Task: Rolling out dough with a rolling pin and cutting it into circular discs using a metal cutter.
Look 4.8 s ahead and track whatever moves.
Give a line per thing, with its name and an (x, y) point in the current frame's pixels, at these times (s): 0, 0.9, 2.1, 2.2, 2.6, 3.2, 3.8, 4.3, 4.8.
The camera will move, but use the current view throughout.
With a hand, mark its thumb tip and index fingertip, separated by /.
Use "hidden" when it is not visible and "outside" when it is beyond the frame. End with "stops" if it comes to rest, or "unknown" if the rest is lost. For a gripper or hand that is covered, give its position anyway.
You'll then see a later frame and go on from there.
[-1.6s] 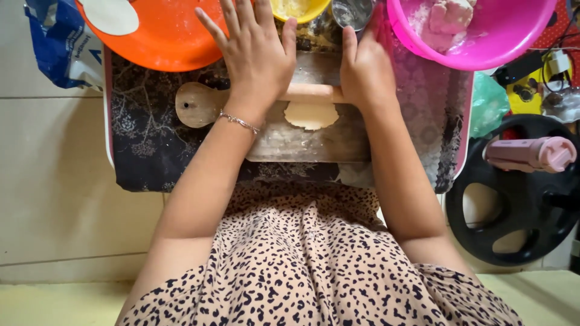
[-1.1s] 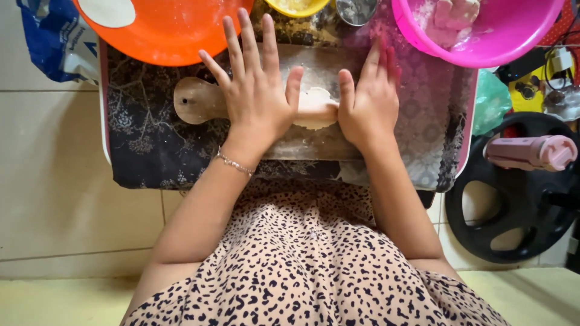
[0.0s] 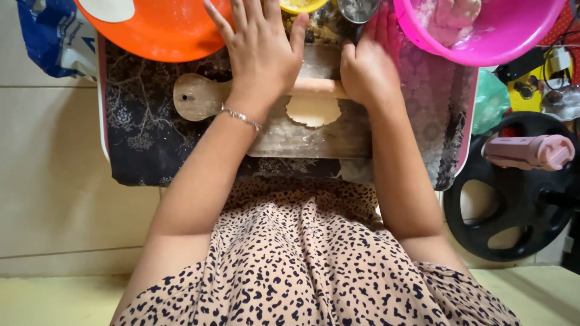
wooden rolling pin: (306, 87) (311, 107) (312, 115) (312, 112) (314, 101) (312, 75) (312, 75) (313, 82) (313, 72)
left hand: (305, 12)/outside (301, 92)/(282, 40) (298, 103)/(285, 52) (300, 84)/(284, 28) (301, 86)/(286, 30) (311, 17)/outside (310, 14)/outside (314, 35)/outside outside
right hand: (351, 44)/(378, 11) (342, 92)/(365, 55) (342, 101)/(370, 62) (342, 81)/(374, 44) (339, 85)/(375, 44) (360, 32)/(382, 20) (359, 32)/(385, 7) (357, 48)/(386, 19) (367, 31)/(373, 29)

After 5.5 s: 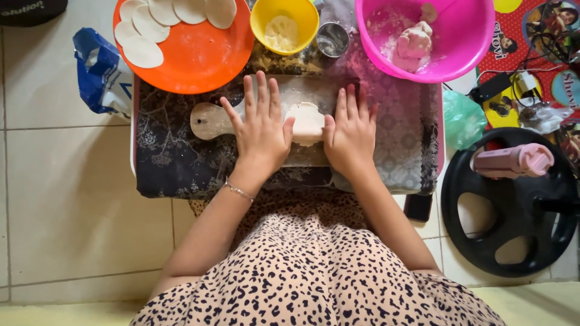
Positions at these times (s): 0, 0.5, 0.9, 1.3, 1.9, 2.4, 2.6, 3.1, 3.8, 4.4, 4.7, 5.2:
wooden rolling pin: (302, 134) (303, 148) (240, 99) (240, 95) (239, 105) stops
round metal cutter: (333, 41) (333, 41) (331, 40) (338, 91) (306, 124) (307, 125) (306, 125) (305, 127) (305, 126) (300, 129) stops
left hand: (292, 117)/(274, 79) (287, 156)/(282, 135) (225, 125)/(213, 106) (228, 111)/(220, 95) (286, 124)/(291, 114) (292, 126)/(293, 109) (297, 132)/(298, 104) (301, 137)/(302, 105) (302, 138)/(303, 107) (255, 136)/(263, 116) (251, 132)/(260, 115) (249, 131)/(259, 117)
right hand: (327, 118)/(341, 89) (337, 123)/(348, 95) (335, 69)/(337, 52) (342, 103)/(346, 101) (308, 143)/(317, 131) (310, 145)/(321, 108) (321, 135)/(324, 101) (310, 145)/(311, 104) (310, 144)/(312, 103) (281, 132)/(284, 125) (285, 132)/(286, 129) (285, 122)/(285, 122)

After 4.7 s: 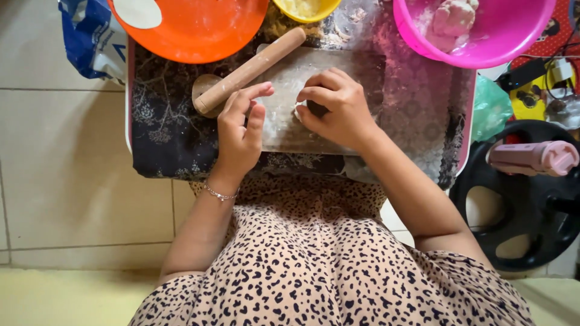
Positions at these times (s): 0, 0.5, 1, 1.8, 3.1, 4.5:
round metal cutter: (316, 104) (315, 103) (321, 98) (375, 84) (376, 77) (376, 77)
flat dough disc: (323, 104) (323, 104) (323, 104) (323, 104) (318, 106) outside
dough scrap strip: hidden hidden hidden hidden (312, 146) (331, 116)
left hand: (262, 104)/(273, 83) (260, 103)/(271, 86) (264, 103)/(273, 89) (323, 117)/(305, 77) (310, 112)/(298, 92) outside
right hand: (299, 104)/(300, 100) (300, 93)/(301, 92) (306, 87)/(305, 85) (371, 70)/(373, 59) (335, 119)/(332, 115) (377, 124)/(378, 111)

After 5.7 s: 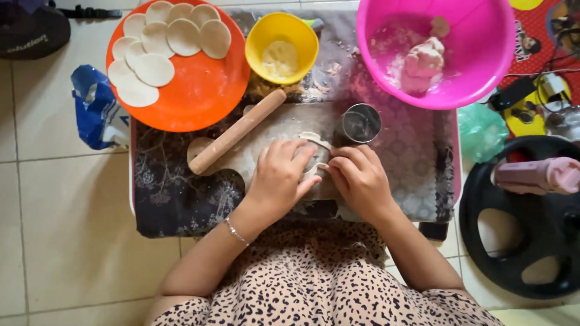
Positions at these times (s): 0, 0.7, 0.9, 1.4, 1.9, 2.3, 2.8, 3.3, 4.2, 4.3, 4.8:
round metal cutter: (360, 125) (332, 67) (339, 59) stops
dough scrap strip: (319, 154) (327, 156) (322, 144) (315, 129) (312, 132) (310, 133) (313, 131) (314, 131) (317, 128) (317, 131) (301, 91)
pink plastic bowl: (435, 42) (435, 42) (454, 25) (449, 9) (446, 34) (422, 63) (433, 35) stops
small dough lump: hidden hidden hidden hidden hidden hidden hidden hidden (357, 126) (355, 129) (322, 109)
left hand: (317, 180)/(316, 146) (324, 153)/(324, 151) (317, 141)/(323, 138) (308, 149)/(317, 128) (304, 143)/(311, 130) (302, 137)/(306, 127) (303, 137)/(304, 127) (302, 138)/(302, 127) (313, 140)/(312, 117) (310, 132)/(309, 125) (295, 100)/(296, 95)
right hand: (325, 164)/(328, 162) (334, 93)/(336, 84) (385, 66)/(389, 73) outside (505, 75)/(497, 81) (481, 100)/(473, 102) (486, 76)/(479, 79) (424, 41)/(445, 42) (357, 139)/(362, 113) (356, 142)/(359, 117) (324, 118)/(323, 100)

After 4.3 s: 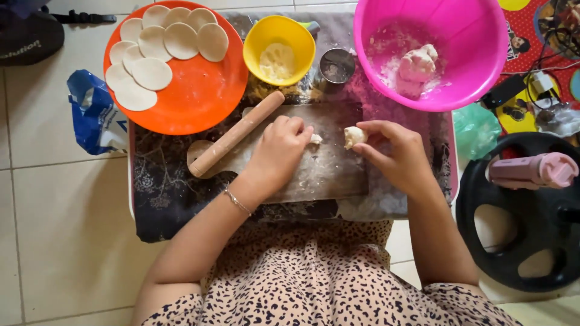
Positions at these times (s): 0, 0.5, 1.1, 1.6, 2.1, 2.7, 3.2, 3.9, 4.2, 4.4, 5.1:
dough scrap strip: (315, 139) (298, 100) (315, 108) hidden hidden hidden hidden hidden hidden hidden hidden
small dough lump: (353, 137) (320, 117) (327, 125) (324, 122) (381, 80) (469, 15) (484, 24) (463, 26) (454, 26) (448, 26) hidden
left hand: (308, 140)/(307, 133) (293, 110)/(293, 105) (328, 122)/(328, 125) (333, 139)/(341, 135) (340, 124)/(356, 110) (349, 174)/(310, 123) (388, 164)/(355, 114) (308, 133)/(301, 106) (288, 110)/(288, 93) (294, 122)/(297, 100) (277, 116)/(283, 98)
right hand: (355, 150)/(358, 124) (322, 126)/(320, 108) (334, 91)/(312, 112) (333, 89)/(330, 125) (416, 27)/(402, 69) outside outside (452, 2)/outside outside/(484, 19) outside/(452, 9) (318, 105)/(311, 94)

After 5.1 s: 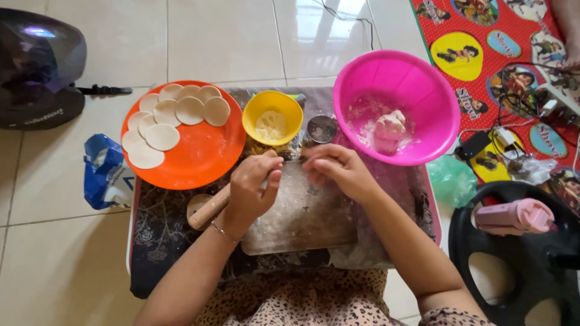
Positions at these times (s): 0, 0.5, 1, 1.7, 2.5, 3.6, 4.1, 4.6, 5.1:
small dough lump: hidden hidden (317, 172) (325, 171) (334, 169) (322, 177) (327, 175) (332, 174) (337, 173)
right hand: (316, 162)/(309, 153) (306, 162)/(315, 185) (320, 158)/(309, 162) (345, 129)/(338, 169) (339, 139)/(328, 172) (309, 194)/(315, 172) (306, 172)/(307, 167) (348, 141)/(338, 183) (327, 158)/(323, 155)

